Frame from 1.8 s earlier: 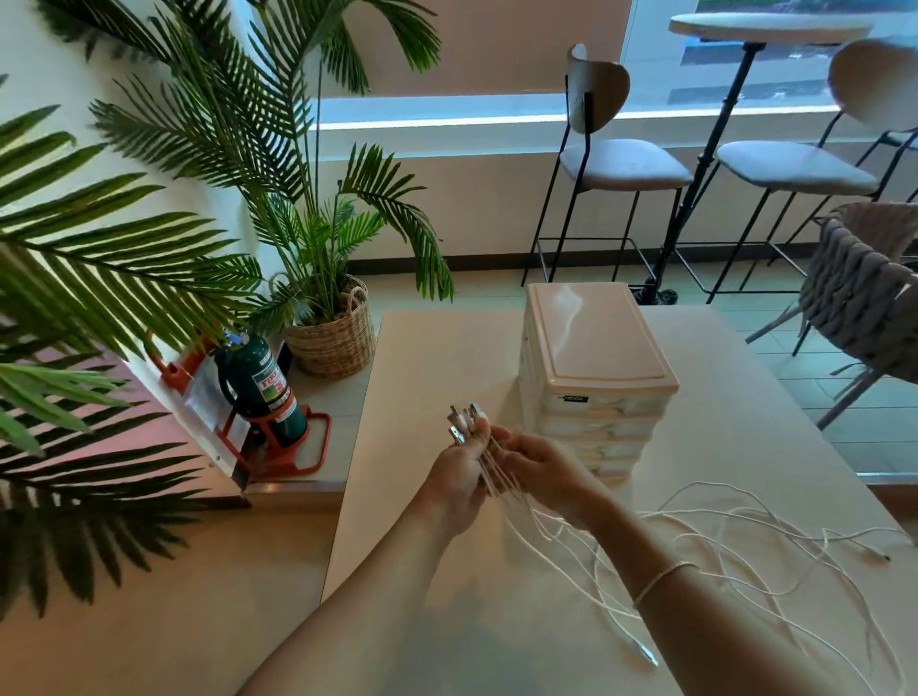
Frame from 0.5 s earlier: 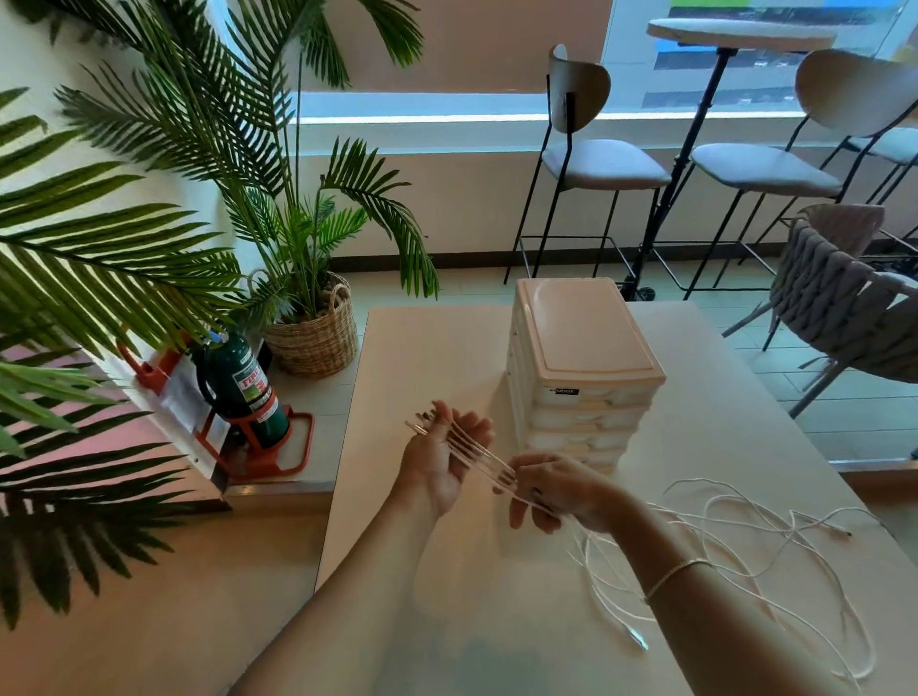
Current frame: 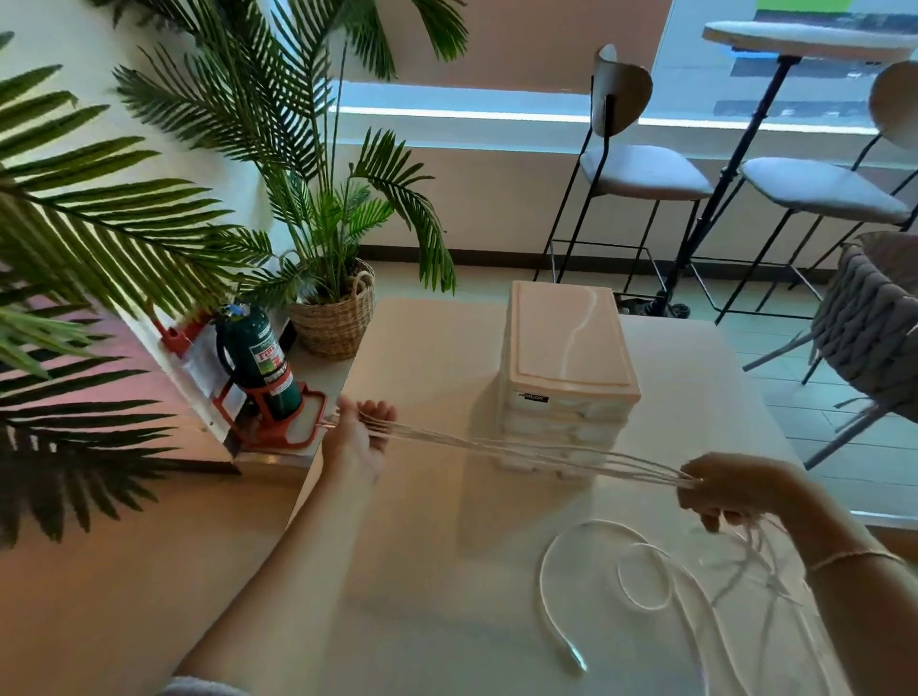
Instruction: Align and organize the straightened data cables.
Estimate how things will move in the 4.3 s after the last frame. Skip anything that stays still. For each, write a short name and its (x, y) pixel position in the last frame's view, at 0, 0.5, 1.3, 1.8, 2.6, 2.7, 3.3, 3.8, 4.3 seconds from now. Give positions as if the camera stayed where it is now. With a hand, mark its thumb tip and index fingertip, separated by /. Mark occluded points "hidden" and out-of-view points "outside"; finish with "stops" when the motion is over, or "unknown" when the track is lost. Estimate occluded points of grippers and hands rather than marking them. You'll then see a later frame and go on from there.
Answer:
bundle of white data cables: (531, 452) (598, 452) (427, 482) (434, 481) (446, 475) (447, 471) (445, 472) (451, 477) (460, 467)
left hand: (345, 392)/(367, 401) (351, 426)/(374, 441) (396, 411)/(411, 424) (421, 433)/(424, 431) (415, 417)/(433, 425) (414, 414)/(439, 416) (399, 403)/(427, 413) (394, 408)/(413, 426) (404, 423)/(420, 433)
right hand: (703, 502)/(698, 512) (807, 374)/(819, 379) (434, 478)/(428, 498) (445, 478)/(438, 503) (452, 482)/(440, 503) (458, 473)/(445, 496) (455, 478)/(441, 501) (463, 496)/(462, 512) (473, 479)/(474, 498)

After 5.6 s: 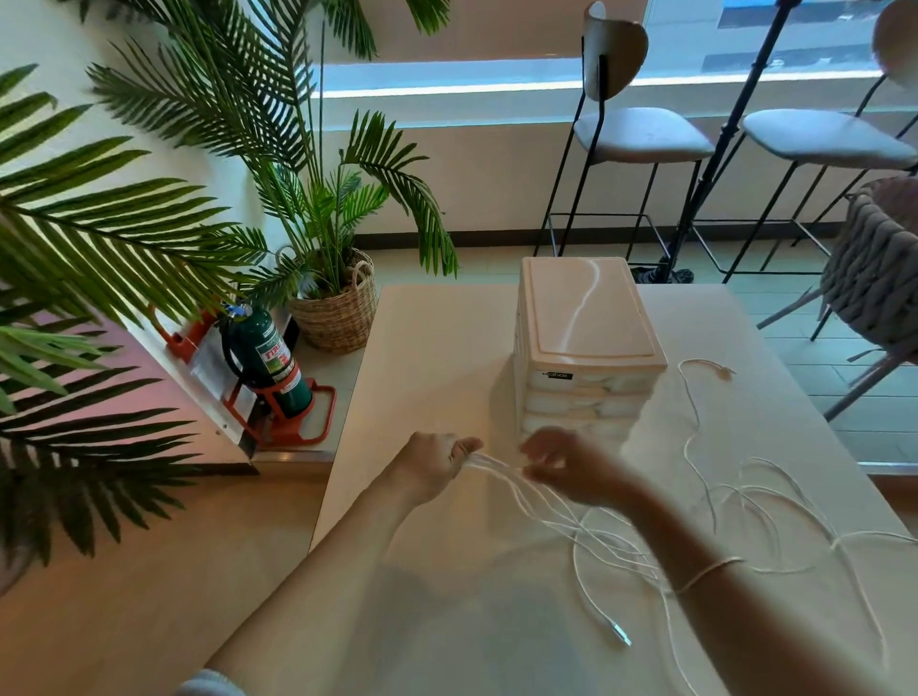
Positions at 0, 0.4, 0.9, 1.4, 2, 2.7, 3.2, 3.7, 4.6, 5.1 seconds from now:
bundle of white data cables: (531, 495) (511, 480) (541, 464) (548, 491) (503, 493) (486, 484) (482, 501) (528, 488) (489, 464) (499, 459)
left hand: (474, 435)/(461, 457) (471, 438)/(474, 443) (430, 414)/(434, 433) (425, 422)/(419, 436) (480, 437)/(467, 463) (467, 461)/(457, 477) (450, 471)/(450, 480) (427, 439)/(418, 451) (455, 473)/(470, 479) (472, 507)/(480, 490)
right hand: (529, 472)/(521, 457) (544, 472)/(541, 482) (767, 471)/(765, 463) (708, 337)/(752, 322) (474, 445)/(467, 458) (490, 501)/(489, 506) (493, 509)/(493, 535) (642, 536)/(627, 557) (510, 440)/(519, 469) (514, 434)/(525, 464)

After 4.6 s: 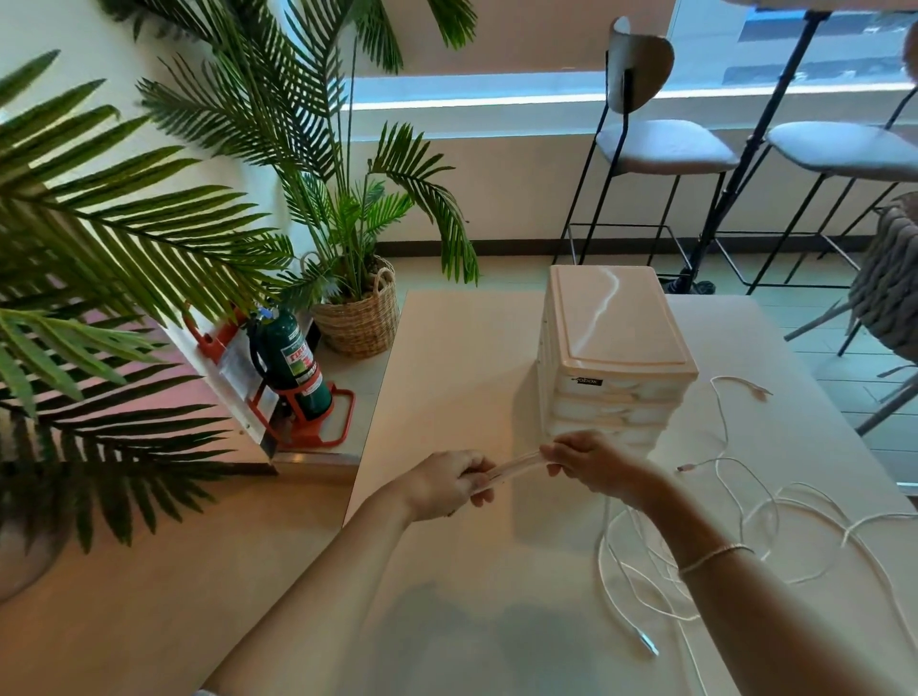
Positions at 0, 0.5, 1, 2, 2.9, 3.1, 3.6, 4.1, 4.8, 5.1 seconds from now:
bundle of white data cables: (519, 466) (530, 462) (533, 461) (545, 450) (526, 471) (552, 472) (551, 485) (549, 518) (512, 514) (522, 507)
left hand: (486, 474)/(501, 481) (503, 508)/(511, 492) (504, 512)/(521, 490) (537, 426)/(534, 460) (501, 428)/(490, 449) (538, 452)/(516, 478) (493, 441)/(476, 456) (496, 444)/(478, 461) (506, 492)/(499, 512) (510, 503)/(516, 511)
right hand: (540, 443)/(550, 473) (544, 438)/(557, 467) (544, 436)/(559, 467) (549, 426)/(559, 461) (545, 450)/(557, 479) (570, 440)/(572, 454) (599, 499)/(616, 502) (579, 508)/(580, 457) (510, 498)/(522, 523) (522, 515)/(530, 526)

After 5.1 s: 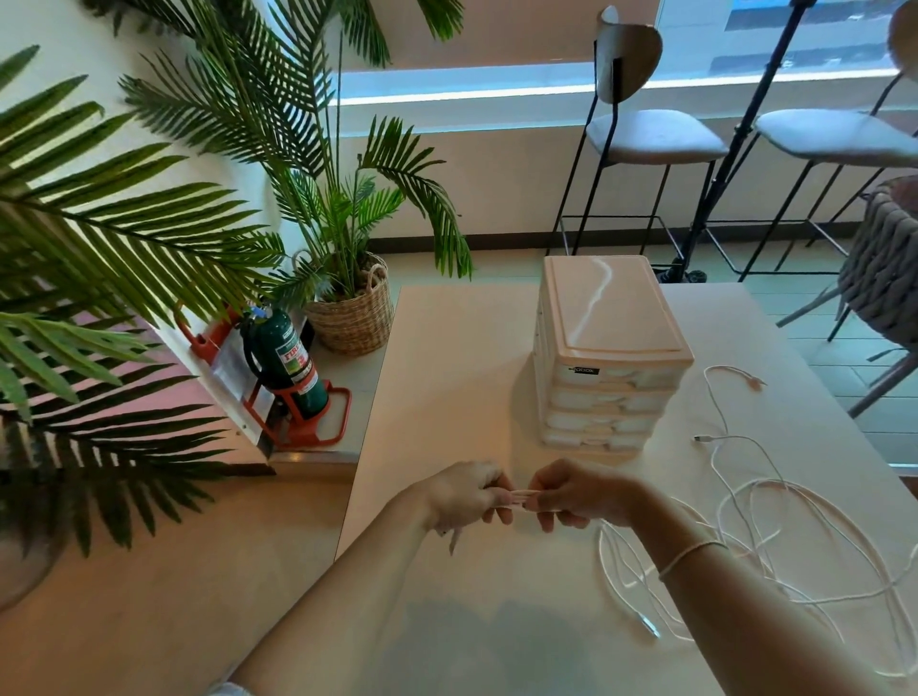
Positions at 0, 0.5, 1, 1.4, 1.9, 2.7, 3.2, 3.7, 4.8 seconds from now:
bundle of white data cables: (522, 497) (518, 485) (525, 478) (522, 464) (525, 472) (533, 473) (531, 486) (533, 469) (549, 472)
left hand: (510, 493)/(517, 501) (496, 498)/(508, 503) (500, 532)/(528, 504) (505, 460)/(508, 478) (505, 454)/(506, 475) (507, 475)/(515, 488) (487, 526)/(512, 509) (506, 483)/(510, 495) (506, 507)/(515, 499)
right hand: (523, 505)/(531, 515) (528, 463)/(536, 484) (535, 461)/(537, 476) (531, 453)/(532, 478) (539, 470)/(548, 494) (552, 451)/(565, 485) (551, 462)/(559, 490) (565, 452)/(572, 480) (580, 455)/(577, 474)

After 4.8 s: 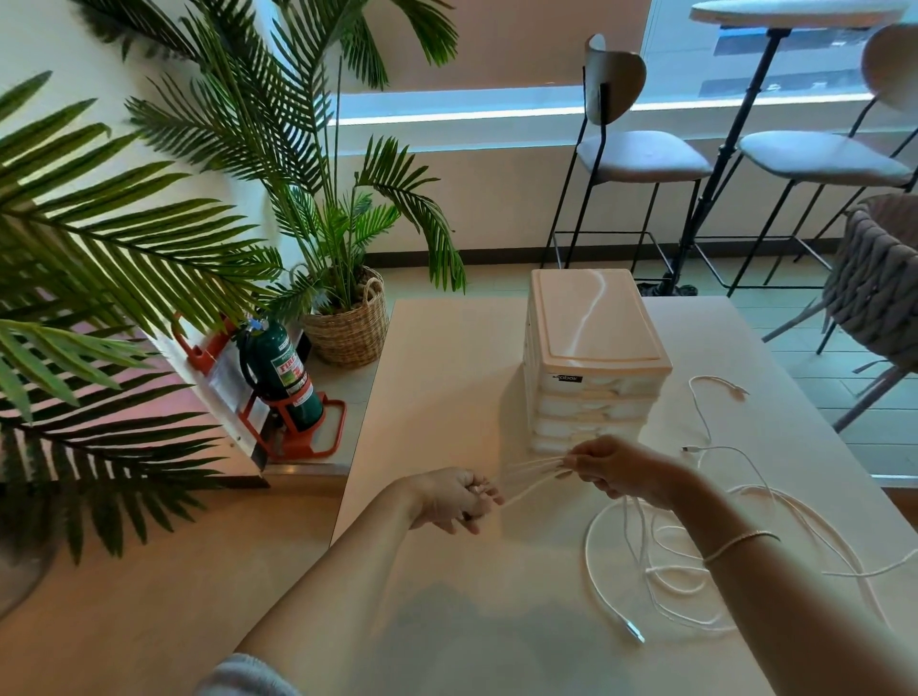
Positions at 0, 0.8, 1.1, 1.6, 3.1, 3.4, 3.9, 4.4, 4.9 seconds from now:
bundle of white data cables: (534, 476) (533, 469) (537, 456) (552, 481) (491, 534) (503, 542) (514, 548) (500, 534) (579, 539)
left hand: (492, 512)/(501, 504) (521, 452)/(520, 474) (526, 452)/(519, 475) (550, 484)/(533, 508) (467, 531)/(467, 526) (476, 533)/(484, 547) (488, 544)/(493, 546) (483, 531)/(480, 536) (462, 534)/(454, 534)
right hand: (563, 460)/(560, 478) (548, 468)/(546, 491) (545, 438)/(553, 463) (554, 453)/(560, 477) (506, 516)/(512, 529) (511, 536)/(512, 562) (533, 535)/(533, 552) (512, 532)/(515, 535) (715, 553)/(714, 548)

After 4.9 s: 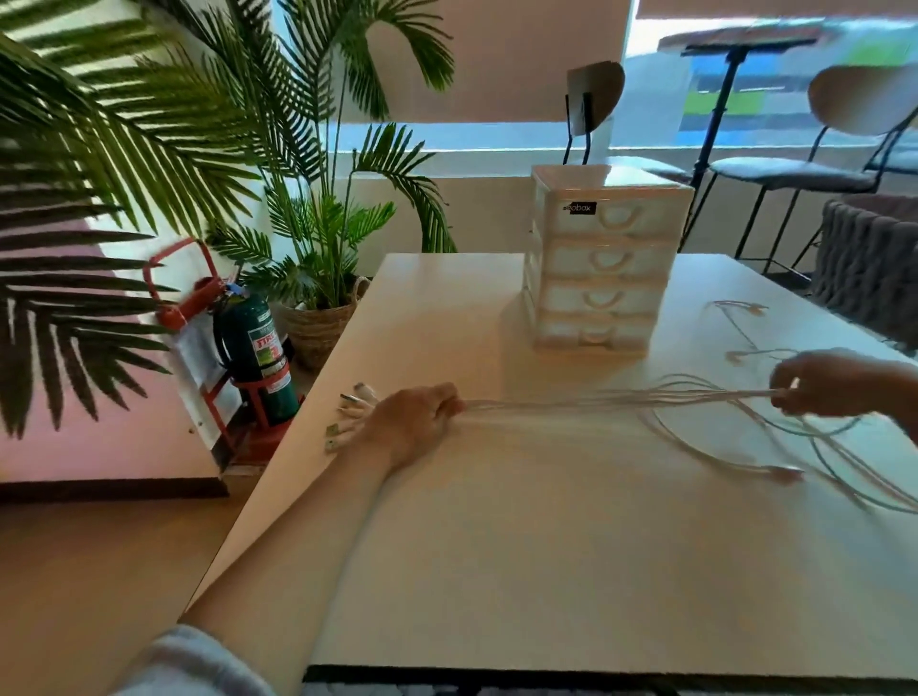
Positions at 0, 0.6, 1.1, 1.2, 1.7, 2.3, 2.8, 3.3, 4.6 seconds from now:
bundle of white data cables: (602, 400) (475, 404) (481, 401) (471, 411) (456, 404) (463, 394) (456, 401) (409, 399) (467, 398)
left hand: (460, 396)/(449, 407) (454, 389)/(449, 400) (462, 401)/(459, 414) (451, 397)/(451, 408) (438, 379)/(422, 389) (436, 396)/(436, 401) (376, 408)/(423, 400) (348, 384)/(368, 385) (451, 396)/(446, 410)
right hand: (768, 407)/(765, 405) (485, 397)/(490, 410) (495, 382)/(497, 405) (483, 405)/(483, 424) (479, 396)/(493, 426) (494, 375)/(504, 406) (493, 377)/(501, 408) (447, 380)/(453, 405) (481, 394)/(478, 416)

